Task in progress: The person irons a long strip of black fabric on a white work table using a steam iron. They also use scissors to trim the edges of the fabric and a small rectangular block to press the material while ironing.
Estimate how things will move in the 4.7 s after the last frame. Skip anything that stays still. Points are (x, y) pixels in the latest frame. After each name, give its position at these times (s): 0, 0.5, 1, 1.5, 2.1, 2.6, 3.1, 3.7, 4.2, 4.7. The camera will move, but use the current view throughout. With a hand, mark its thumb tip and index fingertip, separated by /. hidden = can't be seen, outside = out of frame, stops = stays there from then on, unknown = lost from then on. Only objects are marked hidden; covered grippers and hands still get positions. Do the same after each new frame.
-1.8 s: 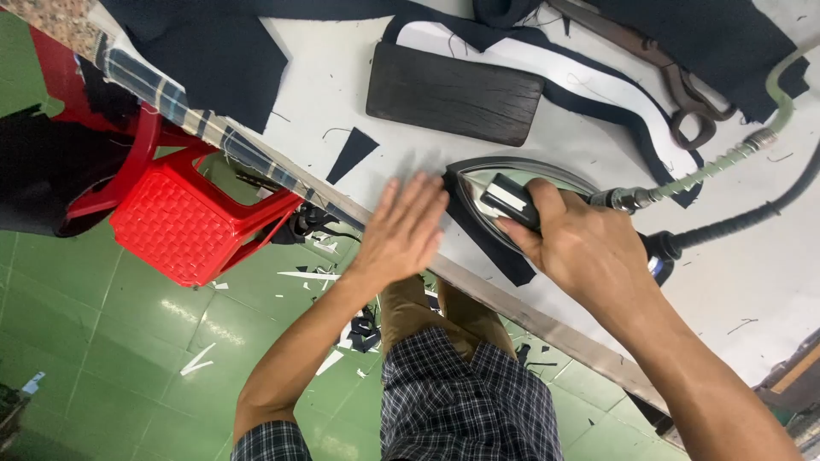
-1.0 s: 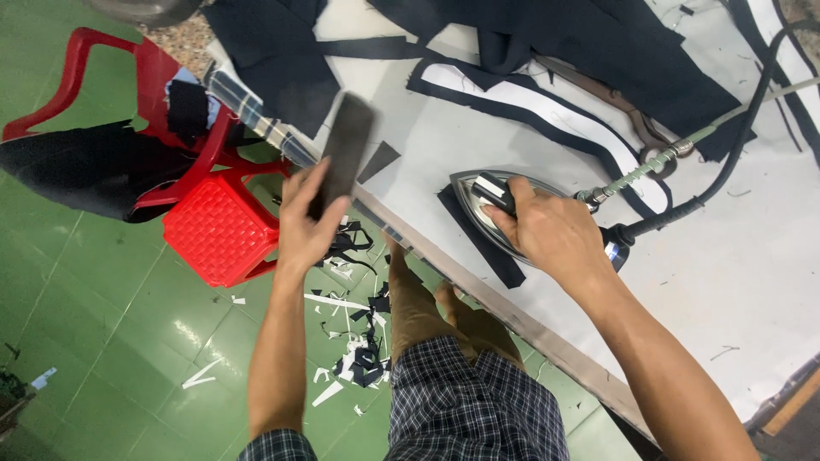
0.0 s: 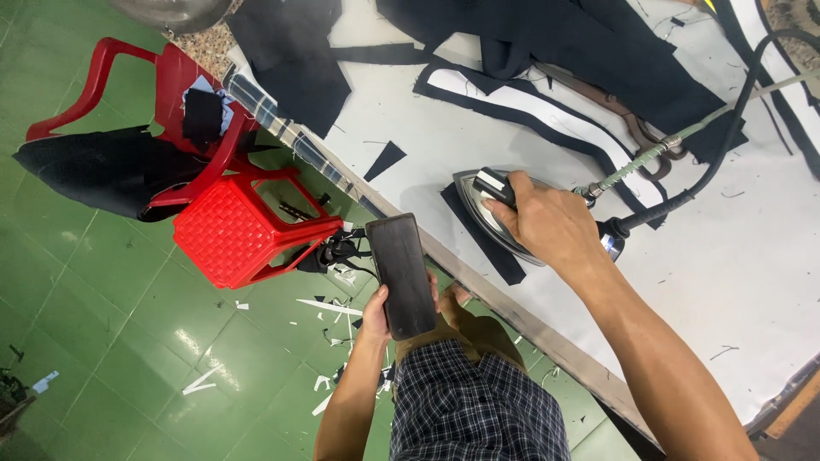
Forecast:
steam iron: (528, 218) (526, 216) (526, 215) (528, 217) (528, 216) (529, 218) (530, 214) (523, 209) (531, 218) (546, 236)
dark rectangular pressing block: (402, 275) (405, 278) (405, 278) (407, 278) (407, 277) (407, 276) (393, 175) (398, 142) (410, 153) (435, 169)
left hand: (397, 280)/(426, 260) (386, 290)/(425, 268) (389, 291)/(428, 271) (392, 292)/(429, 271) (391, 291)/(430, 271) (390, 292)/(429, 268) (408, 202)/(390, 162) (413, 167)/(402, 130) (421, 181)/(415, 144) (435, 197)/(452, 163)
right hand: (492, 206)/(518, 190) (492, 204)/(514, 188) (491, 204)/(515, 188) (491, 205)/(514, 188) (489, 205)/(514, 187) (491, 207)/(514, 188) (492, 205)/(503, 169) (494, 208)/(514, 187) (498, 210)/(516, 194) (510, 228)/(529, 212)

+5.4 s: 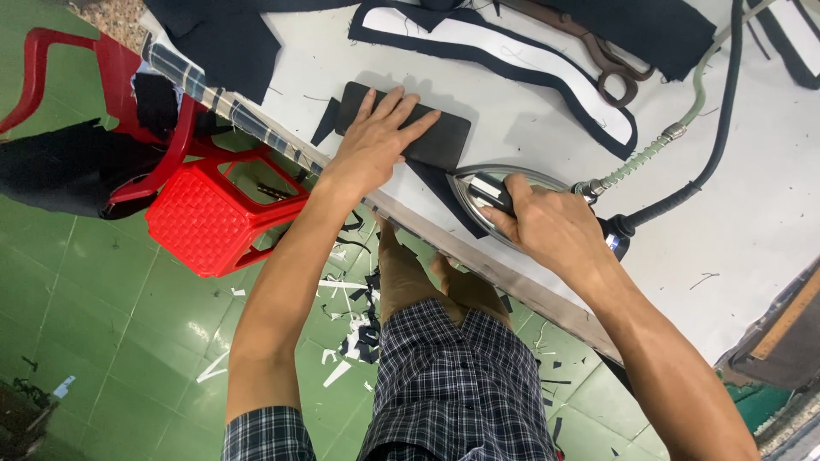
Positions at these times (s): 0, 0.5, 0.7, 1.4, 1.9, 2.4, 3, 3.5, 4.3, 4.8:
steam iron: (532, 213) (617, 272) (675, 272) (681, 255) (681, 247) (682, 249) (687, 249) (688, 252) (712, 253) (703, 264)
dark rectangular pressing block: (402, 127) (473, 183) (472, 186) (467, 186) (467, 185) (458, 173) (352, 84) (342, 66) stops
folded black fabric strip: (445, 193) (445, 193) (445, 193) (445, 193) (445, 193) (445, 193) (445, 193) (449, 187) (466, 174) (407, 185)
left hand: (389, 155)/(437, 111) (438, 194)/(509, 183) (451, 204)/(505, 183) (442, 212)/(500, 183) (446, 209)/(501, 183) (435, 191)/(493, 169) (347, 120)/(378, 61) (444, 207)/(463, 175) (467, 191)/(481, 158) (411, 187)/(418, 179)
right hand: (485, 213)/(522, 201) (589, 270)/(618, 243) (697, 238)/(727, 242) (699, 226)/(732, 248) (709, 221)/(739, 242) (711, 220)/(740, 243) (713, 222)/(741, 245) (715, 220)/(741, 243) (740, 202)/(804, 212) (524, 156)/(519, 150)

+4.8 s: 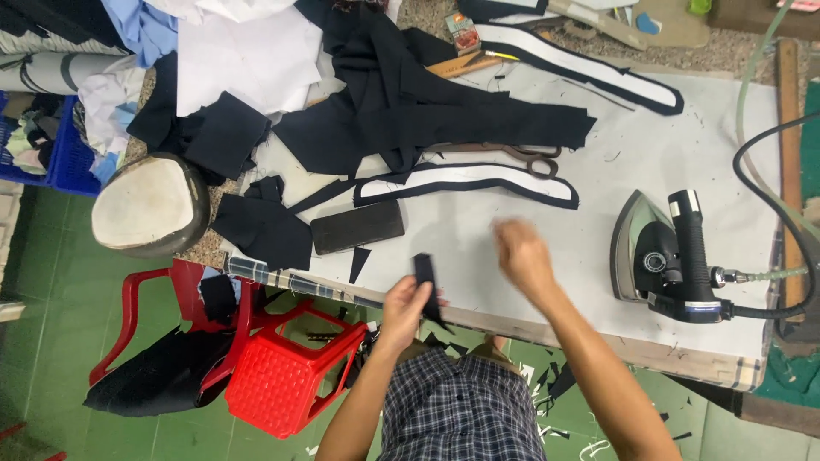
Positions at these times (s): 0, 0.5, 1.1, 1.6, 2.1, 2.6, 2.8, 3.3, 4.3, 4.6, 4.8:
folded black fabric strip: (427, 287) (376, 327) (377, 289) (389, 306) (392, 310) (402, 285) (411, 287) (410, 282) (376, 277) (374, 328) (396, 323)
large metal tailor scissors: (506, 150) (495, 148) (502, 304) (502, 318) (482, 315) (439, 347) (436, 353) (432, 348) (486, 275) (531, 156) (536, 129)
left hand: (430, 287)/(433, 280) (373, 312)/(385, 307) (385, 271)/(389, 250) (401, 289)/(410, 262) (407, 302)/(410, 268) (391, 270)/(392, 238) (395, 275)/(399, 244) (398, 274)/(401, 244) (373, 273)/(377, 253) (382, 308)/(389, 304) (395, 319)/(405, 312)
right hand: (501, 236)/(496, 233) (538, 153)/(527, 151) (512, 357)/(526, 295) (512, 373)/(531, 314) (495, 364)/(508, 314) (469, 404)/(442, 381) (474, 405)/(439, 391) (479, 395)/(435, 392) (497, 303)/(476, 309) (526, 193)/(546, 189) (545, 173)/(552, 143)

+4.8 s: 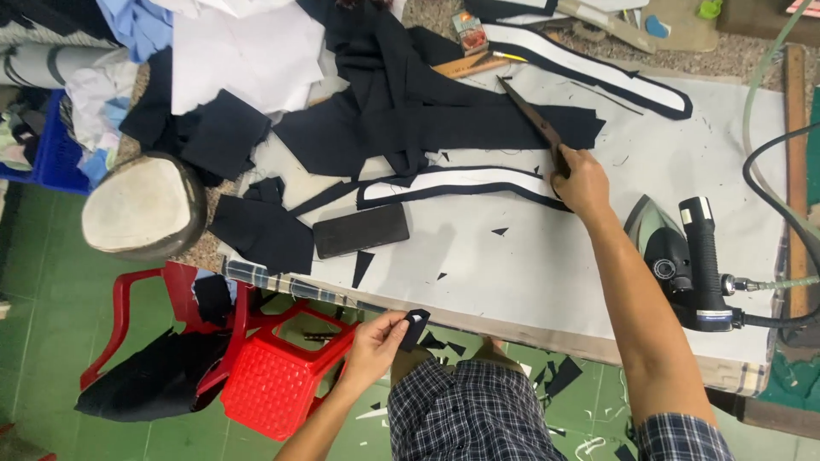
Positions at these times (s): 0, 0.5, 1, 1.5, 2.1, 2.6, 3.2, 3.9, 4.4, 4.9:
folded black fabric strip: (411, 333) (343, 317) (463, 327) (461, 312) (464, 304) stops
large metal tailor scissors: (547, 131) (544, 131) (544, 131) (544, 131) (544, 131) (549, 127) (553, 279) (531, 319) (561, 314) (547, 303)
left hand: (405, 325)/(415, 318) (335, 315)/(338, 304) (463, 319)/(463, 301) (461, 344)/(452, 327) (472, 299)/(472, 284) (474, 308)/(470, 287) (473, 308)/(473, 287) (474, 309)/(472, 287) (466, 318)/(474, 296) (465, 315)/(473, 296)
right hand: (555, 176)/(562, 145) (434, 282)/(451, 251) (469, 313)/(470, 312) (476, 281)/(479, 278) (477, 281)/(480, 276) (583, 187)/(572, 145) (573, 330)/(581, 301) (551, 358)/(558, 359) (595, 342)/(586, 328) (572, 333)/(574, 309)

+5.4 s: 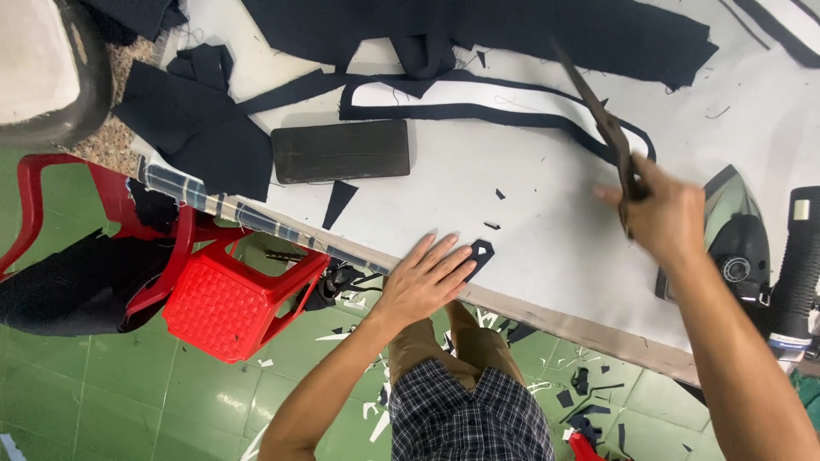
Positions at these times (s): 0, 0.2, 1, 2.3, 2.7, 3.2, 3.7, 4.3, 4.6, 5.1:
steam iron: (743, 261) (743, 261) (743, 261) (743, 261) (743, 261) (743, 261) (743, 261) (743, 261) (743, 263) (602, 290)
folded black fabric strip: (470, 266) (469, 267) (442, 298) (464, 273) stops
large metal tailor scissors: (611, 132) (594, 84) (585, 79) stops
left hand: (470, 282)/(479, 258) (469, 282)/(467, 248) (451, 318)/(437, 287) (474, 265)/(481, 242) (473, 265)/(480, 240) (471, 266)/(480, 239) (476, 271)/(480, 236) stops
right hand: (600, 191)/(634, 156) (612, 143)/(619, 100) (494, 308)/(478, 291) (491, 241)/(490, 236) (489, 241)/(489, 236) (498, 257)/(486, 242) (500, 262)/(485, 239) (723, 312)/(807, 297) (782, 238)/(794, 229) (591, 289)/(614, 247)

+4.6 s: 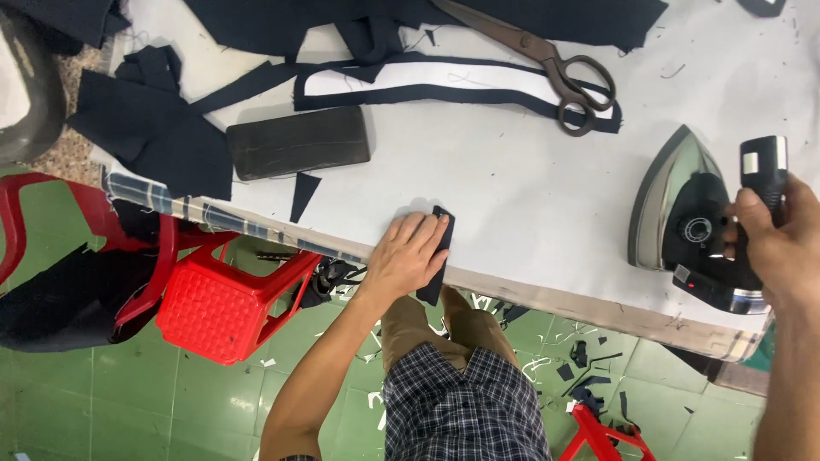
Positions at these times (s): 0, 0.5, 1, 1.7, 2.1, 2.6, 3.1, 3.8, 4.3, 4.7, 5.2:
steam iron: (707, 220) (566, 258) (531, 247) (528, 238) (527, 230) (524, 235) (525, 235) (527, 233) (526, 232) (522, 234) (519, 235)
dark rectangular pressing block: (299, 142) (299, 142) (299, 142) (299, 142) (299, 142) (299, 142) (303, 170) (286, 180) (289, 181) (296, 185) (323, 181)
left hand: (448, 251)/(445, 217) (448, 249)/(446, 217) (449, 250)/(447, 217) (443, 247)/(441, 213) (444, 245)/(439, 217) (392, 216)/(390, 192) (332, 183)/(299, 147) (319, 189)/(278, 160) (321, 192)/(278, 161) (326, 202)/(290, 162) (351, 206)/(329, 162)
right hand: (743, 192)/(755, 182) (553, 258)/(575, 215) (494, 258)/(519, 219) (492, 255)/(510, 216) (491, 246)/(503, 208) (488, 242)/(505, 210) (488, 242)/(510, 209) (488, 243)/(508, 214) (488, 246)/(508, 215) (483, 250)/(505, 214) (481, 250)/(496, 211)

